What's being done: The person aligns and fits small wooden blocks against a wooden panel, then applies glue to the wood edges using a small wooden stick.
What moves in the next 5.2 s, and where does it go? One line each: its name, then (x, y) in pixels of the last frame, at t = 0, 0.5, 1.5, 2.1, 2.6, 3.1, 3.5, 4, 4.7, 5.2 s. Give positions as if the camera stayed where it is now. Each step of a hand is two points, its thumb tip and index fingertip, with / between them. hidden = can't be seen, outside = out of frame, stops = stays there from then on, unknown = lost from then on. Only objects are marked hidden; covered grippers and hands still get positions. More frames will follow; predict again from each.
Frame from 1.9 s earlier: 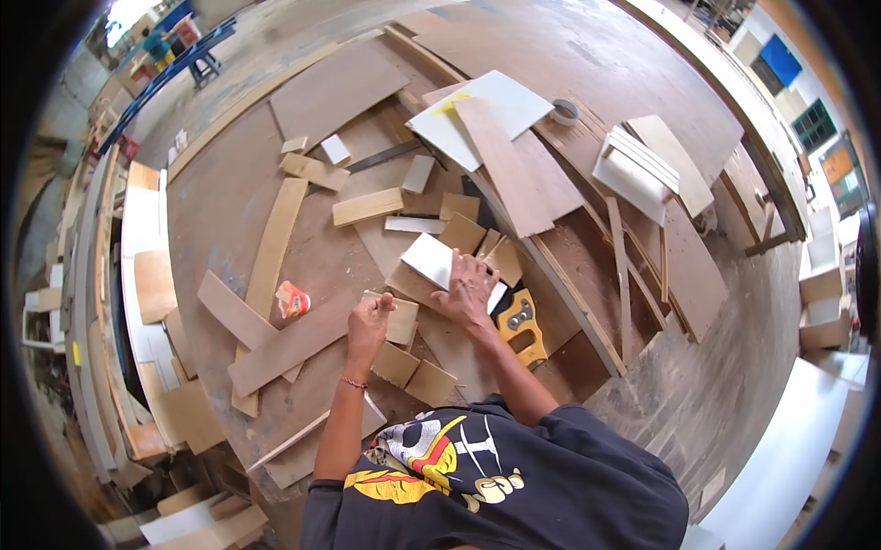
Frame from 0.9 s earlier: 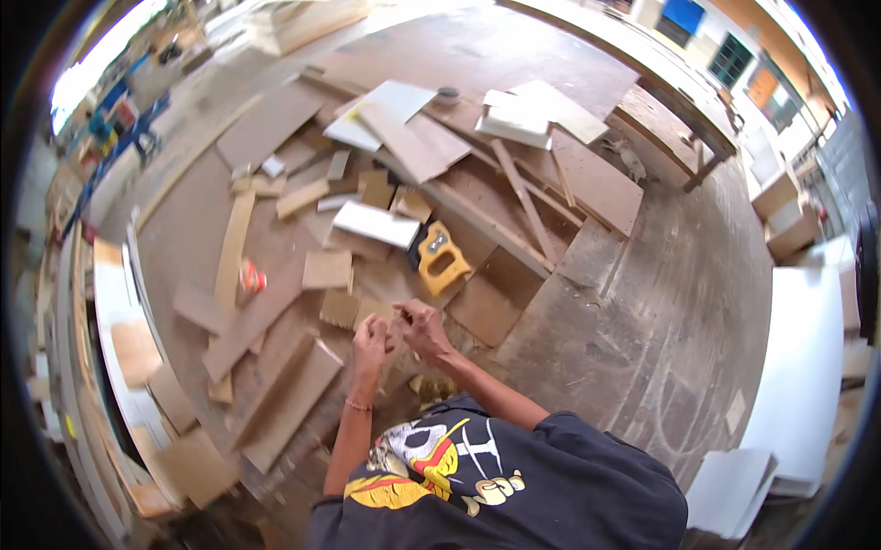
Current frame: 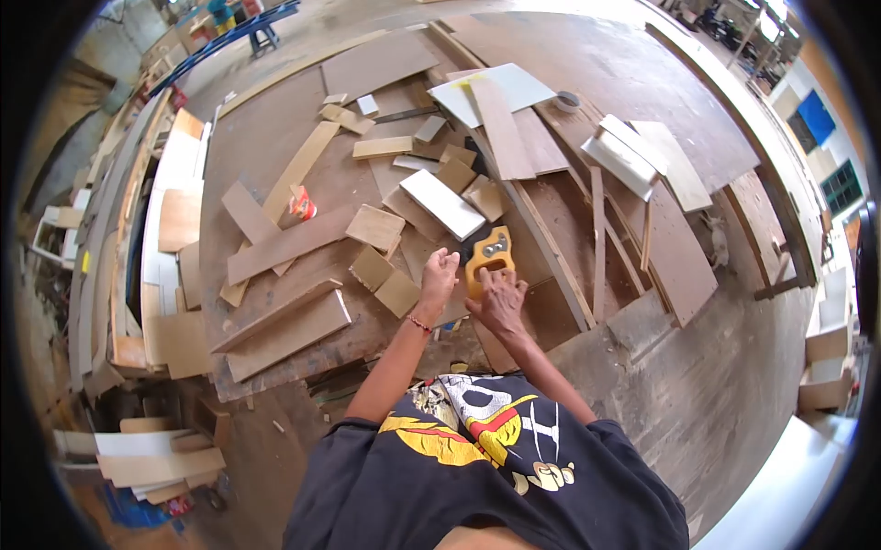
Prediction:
small square wooden block: (485, 198) (485, 198) (486, 193) (448, 209) (393, 265) (335, 301) (323, 316) (332, 321) (351, 313) (331, 300)
white-faced wooden board: (442, 203) (437, 203) (411, 186) stops
left hand: (455, 252)/(446, 250) (441, 236)/(436, 237) (463, 208)/(458, 205) (445, 217)/(444, 211) (386, 281)/(392, 277) (322, 330)/(325, 323) (294, 312)/(311, 312) (301, 320)/(312, 318) (320, 340)/(317, 328) (330, 332)/(326, 309)
right hand: (464, 304)/(480, 270) (455, 241)/(473, 206) (475, 212)/(497, 184) (455, 233)/(488, 184) (403, 274)/(402, 275) (359, 310)/(345, 296) (341, 332)/(329, 319) (341, 324)/(347, 318) (354, 322)/(366, 314) (340, 311)/(342, 303)

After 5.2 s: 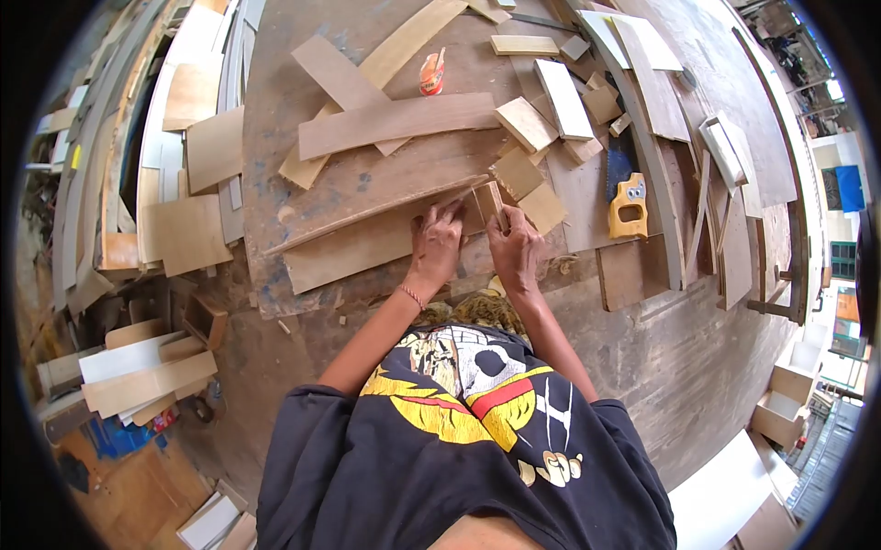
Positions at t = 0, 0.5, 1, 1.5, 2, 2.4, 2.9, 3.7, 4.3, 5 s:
left hand: (458, 239)/(460, 210) (460, 239)/(457, 227) (463, 179)/(465, 150) (460, 185)/(478, 172) (460, 189)/(469, 154) (445, 249)/(440, 216) stops
right hand: (495, 219)/(502, 210) (489, 214)/(496, 204) (486, 213)/(494, 212) (490, 213)/(493, 216) (482, 212)/(489, 212) (477, 216)/(486, 216) (478, 218)/(486, 219) (469, 245)/(481, 201) (476, 247)/(476, 187) (482, 239)/(479, 184)

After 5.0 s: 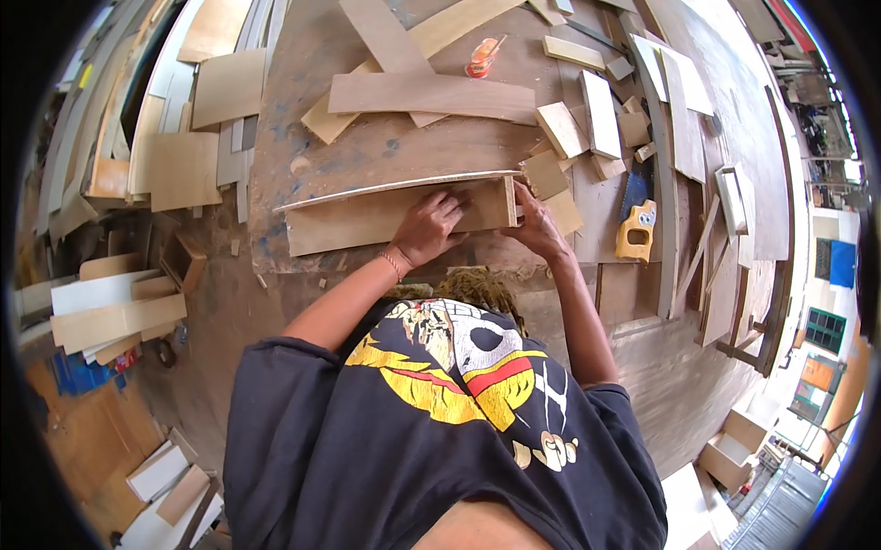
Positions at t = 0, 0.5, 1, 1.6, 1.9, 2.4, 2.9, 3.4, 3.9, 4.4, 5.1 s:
long thin plywood panel: (399, 184) (399, 184) (406, 188) (410, 174) (408, 164) stops
wooden glue stick: hidden (491, 48) (491, 48) (491, 48) (491, 48) (491, 48) (491, 47) (510, 51) (542, 42) (538, 168) (531, 154)
left hand: (464, 236)/(468, 204) (473, 237)/(464, 192) (466, 235)/(467, 191) (466, 205)/(469, 182) (467, 206)/(471, 184) (460, 188)/(464, 168) (484, 79)/(468, 50) (496, 68)/(489, 51) (504, 76)/(483, 45) (509, 188)/(481, 173) (502, 185)/(474, 176)
right hand: (500, 231)/(509, 177) (504, 234)/(512, 179) (519, 213)/(515, 175) (516, 167)/(511, 159) (507, 154)/(503, 156) (522, 88)/(523, 86) (486, 46)/(490, 45) (514, 48)/(513, 44) (551, 33)/(546, 33) (559, 170)/(554, 161) (546, 158)/(545, 152)

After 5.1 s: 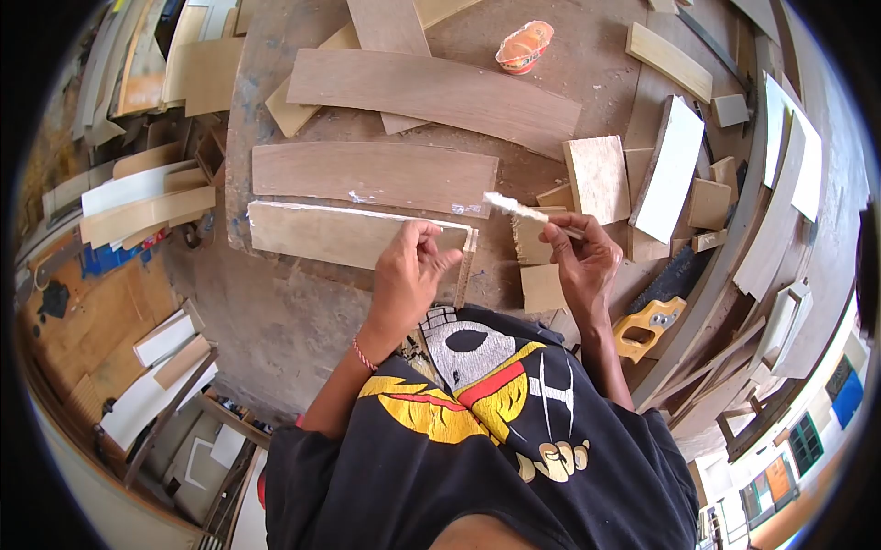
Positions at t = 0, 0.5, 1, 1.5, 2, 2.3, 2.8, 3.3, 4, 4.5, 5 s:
wooden glue stick: (531, 214) (541, 190) (534, 184) (530, 185) (529, 177) (519, 219) (527, 171) (515, 191) (528, 174) (513, 210) (527, 164)
left hand: (462, 258)/(432, 234) (446, 216)/(467, 154) (445, 225)/(462, 138) (442, 227)/(453, 130) (442, 225)/(452, 127) (438, 222)/(450, 122) stops
right hand: (546, 232)/(550, 221) (558, 210)/(562, 188) (555, 208)/(558, 182) (552, 210)/(553, 185) (555, 202)/(554, 177) (546, 239)/(541, 216) (554, 193)/(552, 171) (550, 182)/(537, 189) (566, 172)/(556, 174) (542, 201)/(538, 207) (560, 161)/(551, 167)

